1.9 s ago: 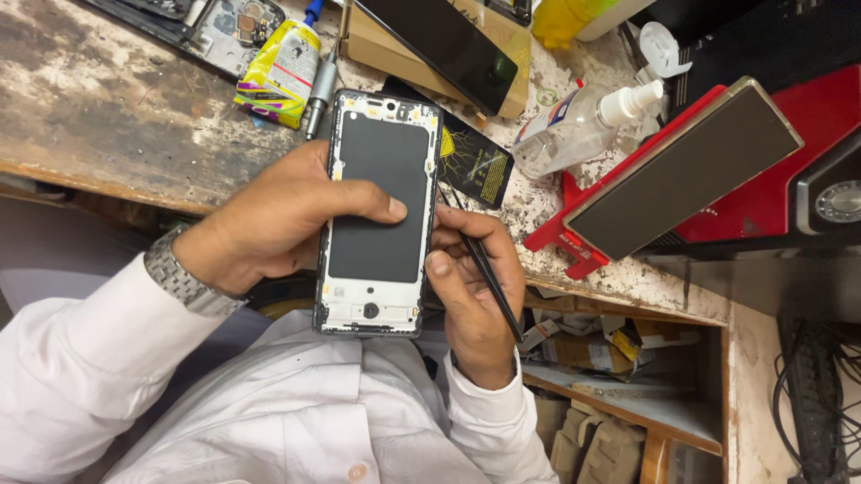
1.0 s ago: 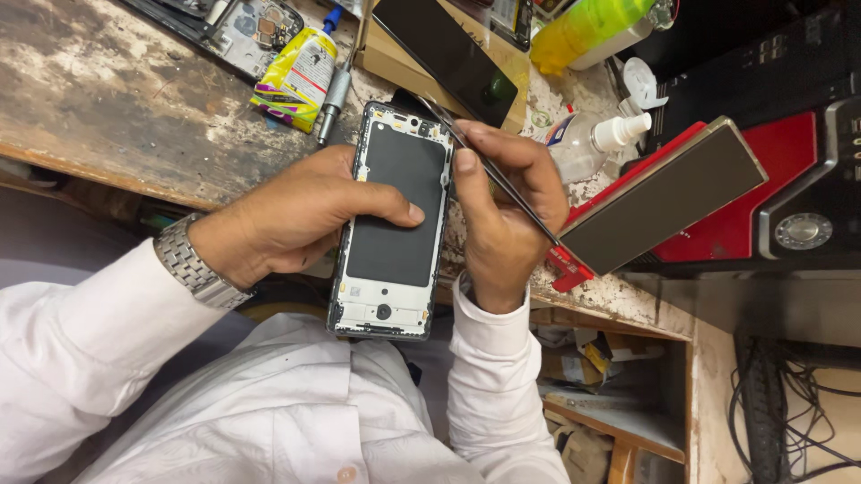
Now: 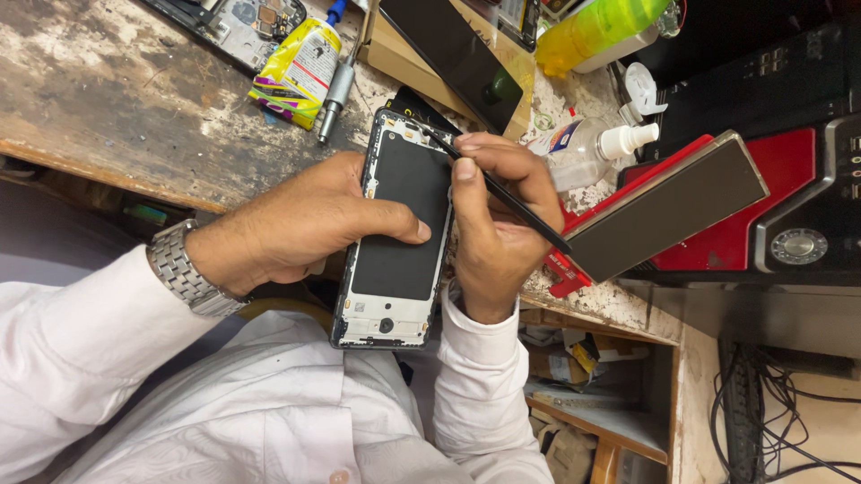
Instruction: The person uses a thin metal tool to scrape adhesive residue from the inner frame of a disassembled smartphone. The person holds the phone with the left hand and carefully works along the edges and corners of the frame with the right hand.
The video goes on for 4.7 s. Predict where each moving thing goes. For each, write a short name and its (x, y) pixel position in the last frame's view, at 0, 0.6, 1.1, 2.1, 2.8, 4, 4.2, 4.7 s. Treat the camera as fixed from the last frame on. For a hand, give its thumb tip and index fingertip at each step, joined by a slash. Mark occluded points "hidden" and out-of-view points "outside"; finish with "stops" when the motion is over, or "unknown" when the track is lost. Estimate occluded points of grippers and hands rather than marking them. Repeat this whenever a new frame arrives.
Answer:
disassembled smartphone frame: (396, 230) (396, 232) (397, 232) (394, 234) (390, 233) (384, 251) stops
black metal tweezers: (499, 190) (503, 191) (510, 180) (462, 110) hidden (504, 218) stops
left hand: (420, 230)/(436, 215) (420, 233)/(436, 215) (420, 233)/(436, 215) (419, 239)/(422, 238) (407, 226)/(420, 212) (414, 256)/(424, 252) (412, 257)/(423, 251) (407, 257)/(422, 249)
right hand: (466, 162)/(475, 157) (469, 168)/(478, 159) (489, 165)/(499, 165) (425, 125)/(442, 115) (646, 317)/(595, 293) (462, 185)/(475, 192) (474, 184)/(486, 187) (476, 192)/(492, 193)

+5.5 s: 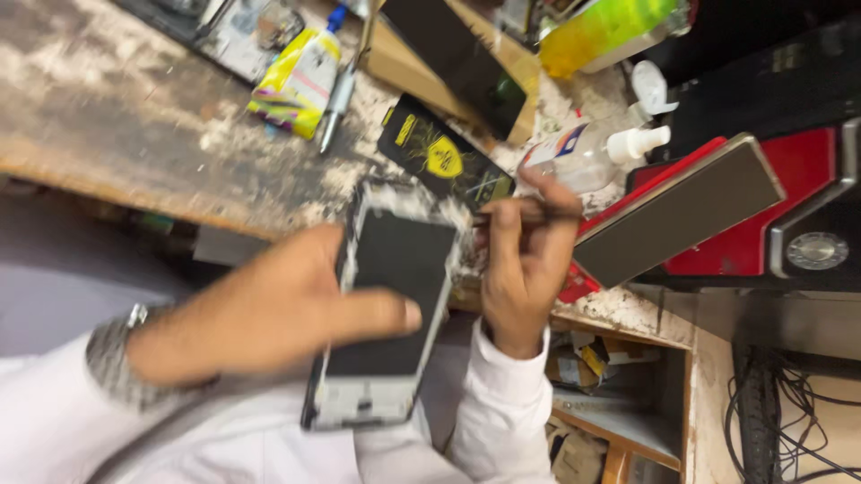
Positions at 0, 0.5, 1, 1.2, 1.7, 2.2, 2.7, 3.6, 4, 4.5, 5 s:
disassembled smartphone frame: (386, 307) (356, 276) (388, 283) (373, 252) (399, 234) (394, 212) (412, 183) (371, 137) (375, 141) (377, 149) (377, 150)
black metal tweezers: (531, 215) (424, 152) (484, 166) (501, 180) (545, 218) (594, 264) (527, 297) (559, 296) (491, 317) (473, 315) (471, 320)
left hand: (413, 322)/(434, 299) (369, 280)/(385, 266) (407, 281)/(421, 255) (392, 255)/(408, 229) (420, 237)/(430, 212) (414, 210)/(423, 185) (428, 180)/(440, 168) (384, 158)/(405, 136) (396, 162)/(408, 139) (399, 166)/(412, 146) (399, 164)/(410, 149)
right hand: (509, 200)/(529, 176) (425, 188)/(446, 183) (498, 212)/(504, 193) (534, 193)/(534, 167) (549, 242)/(556, 200) (541, 291)/(550, 261) (473, 293)/(466, 276) (580, 299)/(537, 278) (464, 279)/(480, 271) (452, 279)/(460, 277) (448, 270)/(458, 270)

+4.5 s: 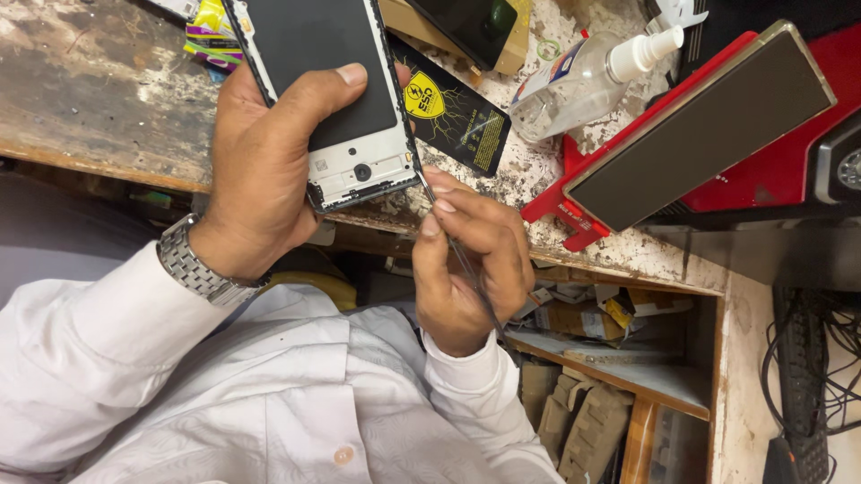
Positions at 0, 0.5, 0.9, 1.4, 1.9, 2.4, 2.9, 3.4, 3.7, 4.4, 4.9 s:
disassembled smartphone frame: (320, 56) (321, 59) (322, 60) (329, 63) (325, 61) (324, 60) (326, 64) (323, 62) (325, 63) (322, 65) (360, 72)
black metal tweezers: (460, 253) (458, 258) (473, 243) (465, 230) (483, 243) (467, 253) (471, 258) (458, 252) (446, 252) (460, 244) (532, 167)
left hand: (350, 77)/(364, 51) (351, 74)/(363, 55) (352, 73)/(360, 48) (360, 84)/(368, 60) (355, 85)/(368, 64) (356, 78)/(365, 53) (358, 82)/(367, 62) (354, 77)/(363, 56) (358, 78)/(361, 64) (355, 83)/(364, 62) (383, 127)/(407, 91)
right hand: (434, 214)/(441, 209) (429, 204)/(438, 201) (439, 202)/(451, 202) (437, 193)/(449, 196) (452, 206)/(466, 204) (434, 200)/(445, 197) (435, 202)/(448, 205) (429, 197)/(437, 197) (418, 199)/(431, 198) (425, 193)/(436, 190) (522, 142)/(507, 138)

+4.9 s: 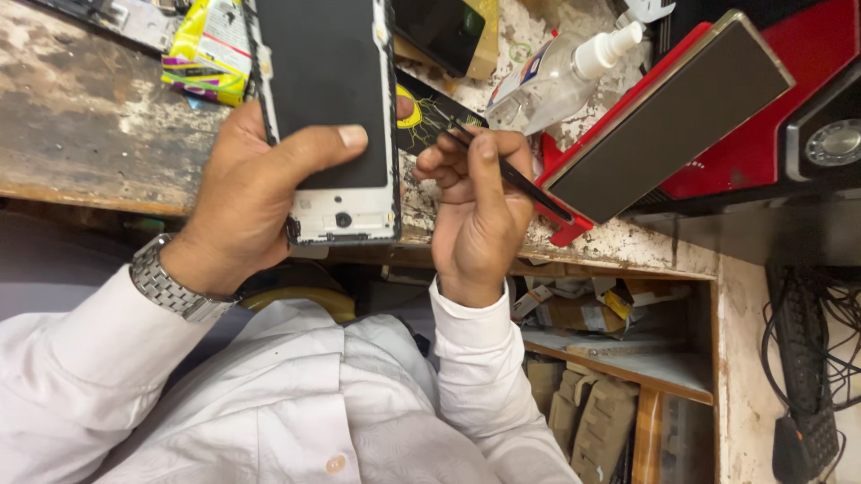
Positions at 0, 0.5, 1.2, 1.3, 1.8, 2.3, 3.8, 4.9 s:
disassembled smartphone frame: (326, 89) (346, 100) (321, 96) (310, 87) (302, 84) (298, 83) stops
black metal tweezers: (503, 168) (498, 162) (495, 212) (479, 233) (446, 253) (444, 253) (449, 245) (457, 194)
left hand: (352, 139)/(373, 104) (364, 156)/(376, 122) (343, 117)/(352, 83) (334, 110)/(348, 69) (334, 101)/(340, 68) (335, 102)/(339, 68) (331, 102)/(338, 64) (340, 111)/(350, 92)
right hand: (491, 144)/(477, 142) (472, 131)/(472, 127) (473, 177)/(477, 157) (446, 206)/(454, 187) (414, 213)/(423, 203) (408, 207)/(414, 197) (415, 201)/(425, 192) (412, 166)/(391, 161)

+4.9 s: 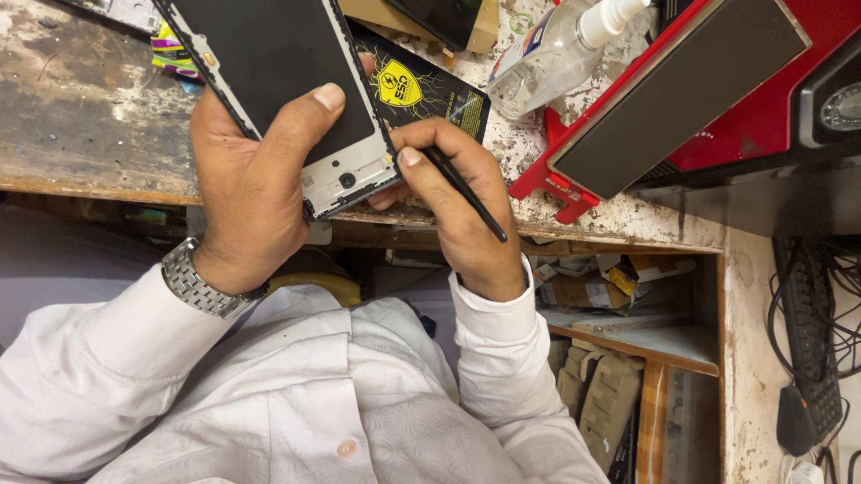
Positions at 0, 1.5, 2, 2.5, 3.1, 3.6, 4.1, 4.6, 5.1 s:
disassembled smartphone frame: (273, 65) (256, 48) (255, 47) (267, 47) (292, 54) (301, 71) (310, 76) stops
black metal tweezers: (455, 179) (415, 174) (421, 173) (472, 173) (473, 169) (475, 177) stops
left hand: (326, 96)/(335, 75) (332, 91)/(339, 57) (329, 86)/(337, 51) (318, 75)/(317, 43) (337, 88)/(342, 59) (338, 94)/(338, 58) (343, 98)/(345, 64) stops
right hand: (406, 151)/(384, 147) (386, 130)/(393, 124) (402, 132)/(410, 126) (434, 127)/(425, 136) (406, 149)/(429, 136) (405, 165)/(433, 145) (411, 172)/(439, 151) (407, 175)/(437, 151) (401, 162)/(433, 147)

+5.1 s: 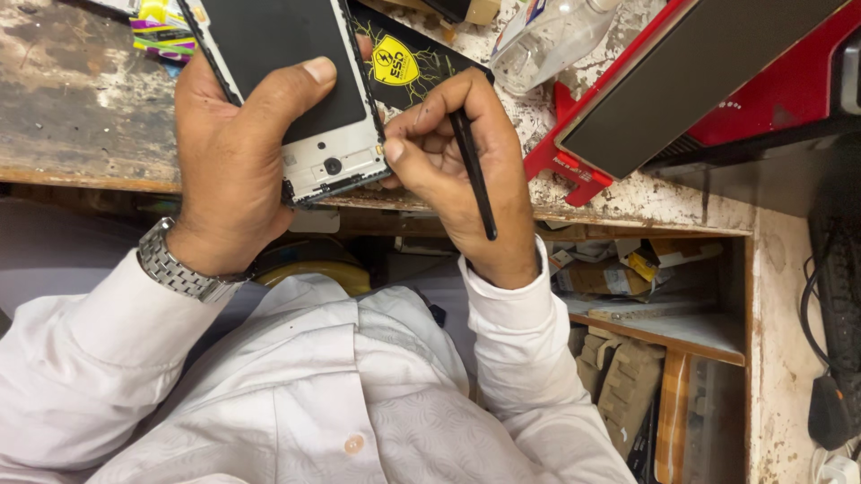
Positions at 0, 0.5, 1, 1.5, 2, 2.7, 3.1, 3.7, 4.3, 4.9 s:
disassembled smartphone frame: (282, 47) (285, 51) (279, 44) (272, 32) (262, 27) outside (260, 26) (262, 44) (270, 49) (267, 55)
black metal tweezers: (468, 156) (468, 154) (475, 155) (418, 132) (454, 149) (464, 142) (448, 144) (447, 149) (439, 138) (469, 136)
left hand: (320, 68)/(324, 30) (321, 69)/(326, 31) (319, 68)/(324, 31) (325, 73)/(330, 44) (309, 58)/(315, 12) (352, 56)/(353, 7) (313, 72)/(320, 33) (316, 86)/(326, 46) (317, 83)/(324, 51) (298, 83)/(317, 43)
right hand: (391, 138)/(425, 121) (393, 141)/(428, 122) (415, 126)/(432, 119) (402, 116)/(407, 109) (396, 131)/(418, 114) (395, 98)/(431, 116) (378, 120)/(418, 119) (373, 114)/(411, 118) (396, 85)/(407, 113) (394, 94)/(431, 85)

